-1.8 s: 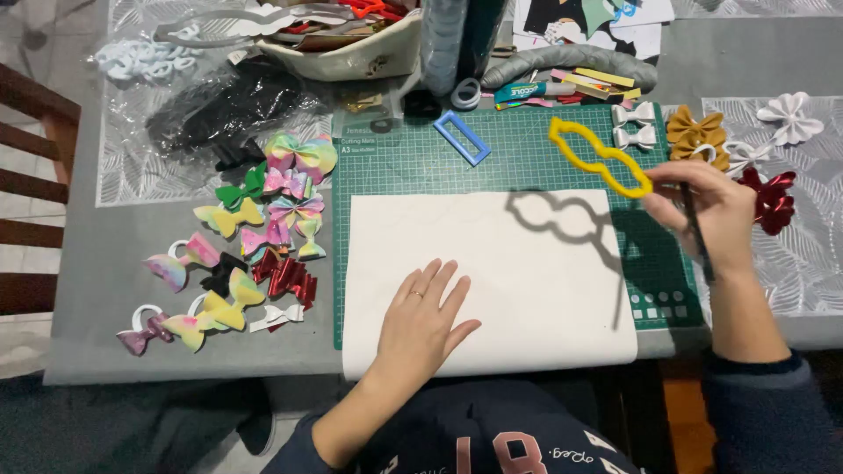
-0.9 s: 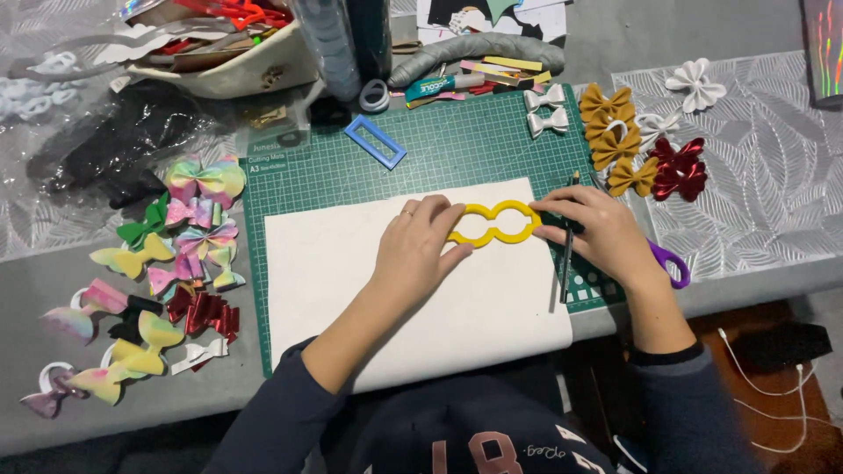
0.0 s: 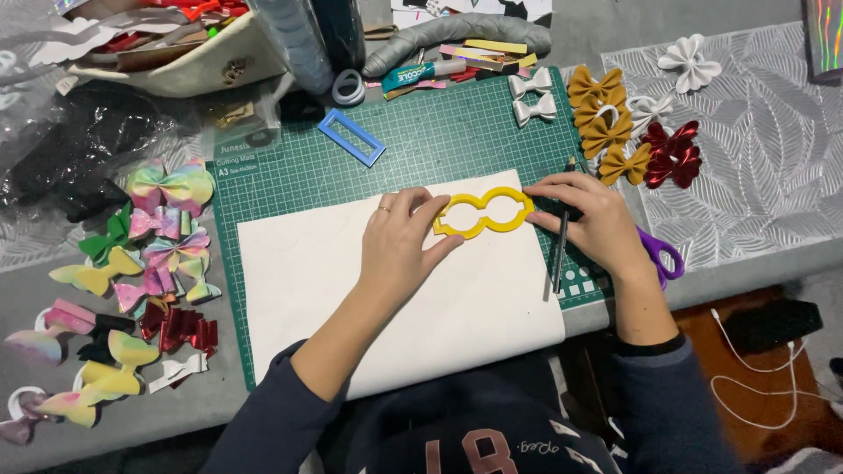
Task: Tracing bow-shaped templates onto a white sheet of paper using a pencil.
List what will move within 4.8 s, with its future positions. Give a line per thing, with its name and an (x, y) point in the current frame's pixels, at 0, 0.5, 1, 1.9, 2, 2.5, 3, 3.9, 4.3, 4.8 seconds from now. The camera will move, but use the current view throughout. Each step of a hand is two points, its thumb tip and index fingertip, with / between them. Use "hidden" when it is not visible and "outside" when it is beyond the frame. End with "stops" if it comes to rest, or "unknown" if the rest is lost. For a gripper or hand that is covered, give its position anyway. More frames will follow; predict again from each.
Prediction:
black pencil: (562, 229) (564, 228) (566, 229) (566, 230) (567, 229) (567, 230) (568, 230) (606, 193) (529, 215) (522, 221)
left hand: (461, 242)/(444, 200) (461, 247)/(444, 202) (461, 249)/(445, 205) (464, 249)/(445, 206) (464, 249)/(446, 207) (463, 250)/(446, 208) (464, 250)/(449, 207) (474, 251)/(460, 211) stops
right hand: (531, 220)/(532, 191) (530, 224)/(531, 193) (531, 225)/(532, 194) (533, 224)/(532, 194) (532, 224)/(532, 196) (533, 225)/(533, 196) (533, 225)/(534, 196) (541, 193)/(539, 184) (469, 226)/(483, 219) (463, 225)/(478, 217)

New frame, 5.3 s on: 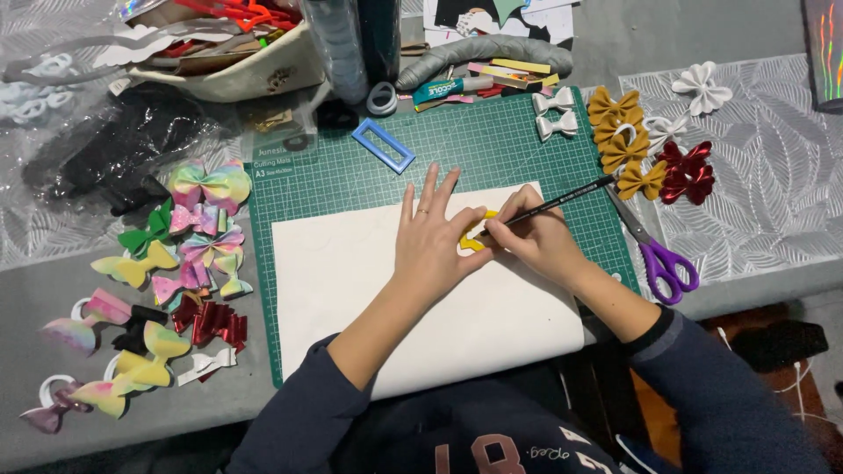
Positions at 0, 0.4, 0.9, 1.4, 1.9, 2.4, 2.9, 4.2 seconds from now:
yellow bow-shaped template: (490, 228) (501, 229) (506, 229) (503, 231) (490, 235) (502, 228) stops
black pencil: (548, 205) (548, 174) (553, 162) (576, 179) (545, 204) (566, 245) (585, 209) (602, 205)
right hand: (491, 226)/(505, 220) (507, 217)/(523, 208) (511, 208)/(525, 201) (510, 203)/(529, 198) (489, 222)/(505, 216) (508, 228)/(527, 226) (524, 215)/(541, 212) (552, 212)/(572, 208)

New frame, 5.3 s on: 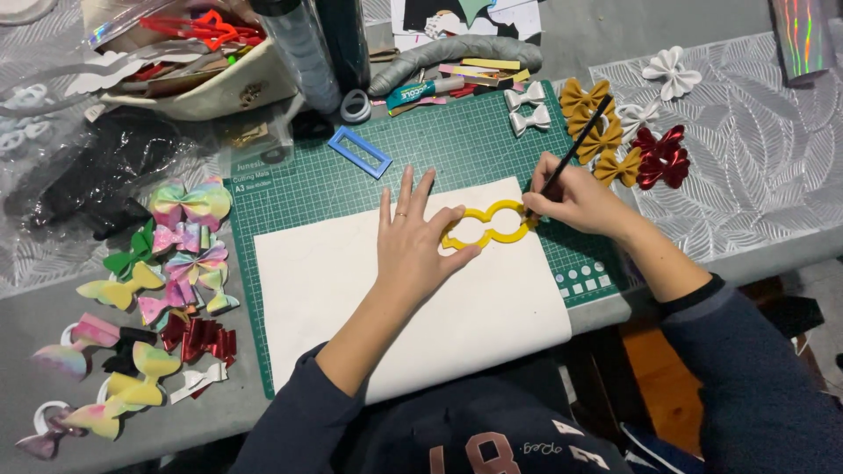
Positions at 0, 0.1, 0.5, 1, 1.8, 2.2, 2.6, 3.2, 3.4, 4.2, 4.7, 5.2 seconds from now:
yellow bow-shaped template: (487, 225) (488, 225) (488, 226) (488, 226) (405, 255) stops
black pencil: (569, 157) (571, 154) (576, 150) (588, 207) (519, 269) (483, 264) stops
left hand: (477, 253)/(463, 218) (478, 253)/(463, 218) (478, 253)/(463, 217) (479, 256)/(464, 217) (393, 283)/(374, 241) stops
right hand: (525, 201)/(541, 194) (527, 200)/(543, 192) (532, 195)/(548, 188) (551, 192)/(560, 191) (495, 216)/(477, 208) (456, 256)/(450, 228) stops

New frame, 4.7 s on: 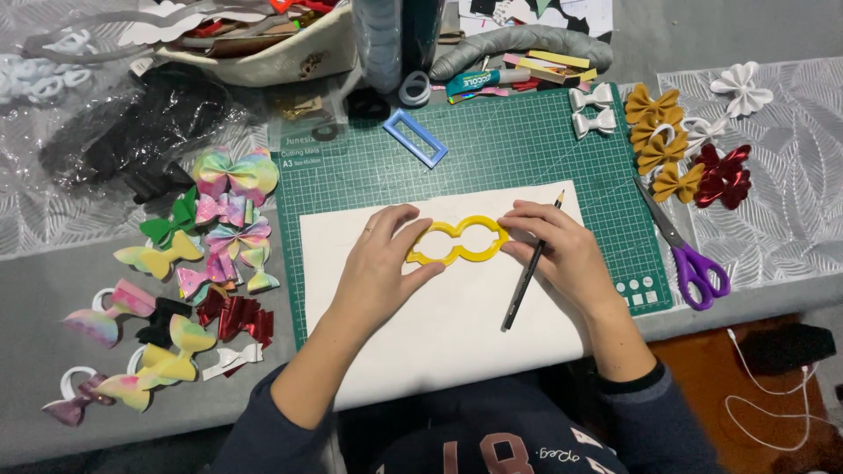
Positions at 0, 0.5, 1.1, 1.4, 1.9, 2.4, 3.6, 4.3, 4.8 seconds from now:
yellow bow-shaped template: (457, 242) (457, 242) (455, 244) (450, 250) (424, 252) (420, 253) (448, 246) (436, 252) (425, 253)
black pencil: (532, 262) (532, 262) (552, 260) (533, 204) (485, 229) (484, 228) (482, 173) (491, 207) (483, 217)
right hand: (505, 250)/(504, 221) (504, 251)/(504, 221) (510, 246)/(505, 217) (468, 234)/(474, 218) (430, 244)/(444, 240) (425, 250)/(441, 246) (448, 230)/(465, 220) (435, 235)/(451, 230) (429, 239)/(443, 236)

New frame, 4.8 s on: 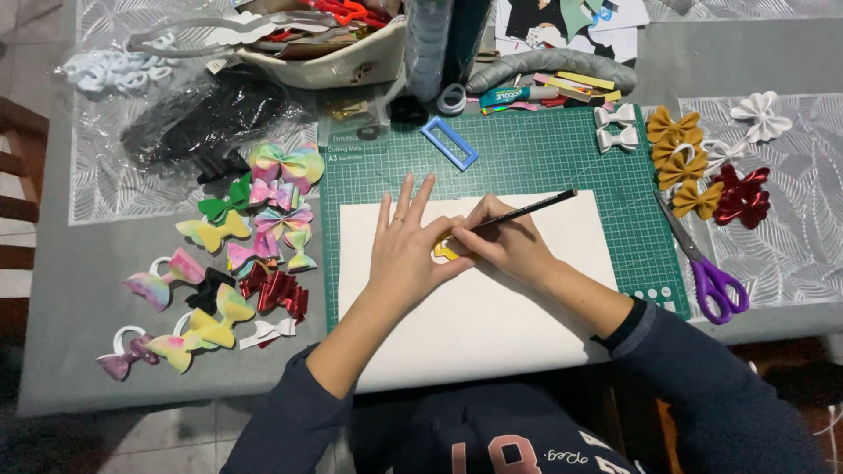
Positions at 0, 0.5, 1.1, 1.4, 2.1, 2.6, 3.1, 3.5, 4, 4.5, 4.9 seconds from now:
yellow bow-shaped template: (453, 246) (475, 239) (480, 238) (481, 238) (482, 238) (481, 237) (481, 237) (482, 239) (482, 239) (482, 238) (454, 239)
black pencil: (510, 215) (539, 250) (554, 209) (559, 204) (587, 232) (569, 215) (564, 217) (563, 178) (572, 168) (600, 199) (536, 245)
left hand: (468, 266)/(459, 226) (470, 264)/(461, 225) (470, 264)/(461, 224) (472, 264)/(461, 224) (471, 265)/(461, 225) (472, 264)/(460, 223) (472, 263)/(461, 223) (472, 263)/(460, 225) (472, 264)/(460, 225) (472, 263)/(460, 224) (439, 265)/(431, 230)
right hand: (458, 233)/(471, 232) (478, 237)/(496, 237) (495, 224)/(511, 224) (497, 221)/(514, 221) (526, 227)/(546, 230) (509, 231)/(523, 228) (505, 231)/(519, 231) (517, 224)/(536, 219) (522, 219)/(538, 214) (535, 191)/(534, 181) (513, 201)/(507, 186)

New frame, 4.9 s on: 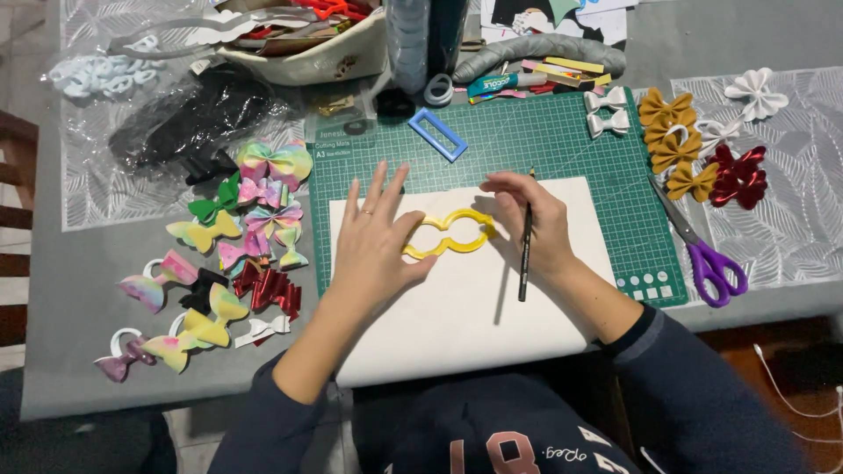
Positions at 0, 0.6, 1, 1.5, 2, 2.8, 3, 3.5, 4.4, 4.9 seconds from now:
yellow bow-shaped template: (444, 233) (394, 248) (393, 247) (394, 246) (395, 246) (394, 245) (393, 244) (389, 251) (360, 259) (363, 260)
black pencil: (527, 237) (479, 252) (482, 253) (484, 252) (483, 252) (482, 252) (482, 251) (461, 211) (413, 243) (415, 224)
left hand: (430, 260)/(421, 225) (380, 272)/(371, 234) (378, 274)/(368, 234) (381, 271)/(368, 232) (381, 271)/(369, 230) (383, 271)/(371, 231) (383, 270)/(371, 231) (383, 275)/(372, 234) stops
right hand: (501, 193)/(496, 178) (443, 256)/(439, 226) (446, 254)/(439, 228) (447, 251)/(440, 226) (447, 252)/(440, 228) (447, 252)/(440, 228) (447, 252)/(440, 228) (405, 238)/(401, 227) (365, 253)/(379, 244) (371, 245)/(386, 239)

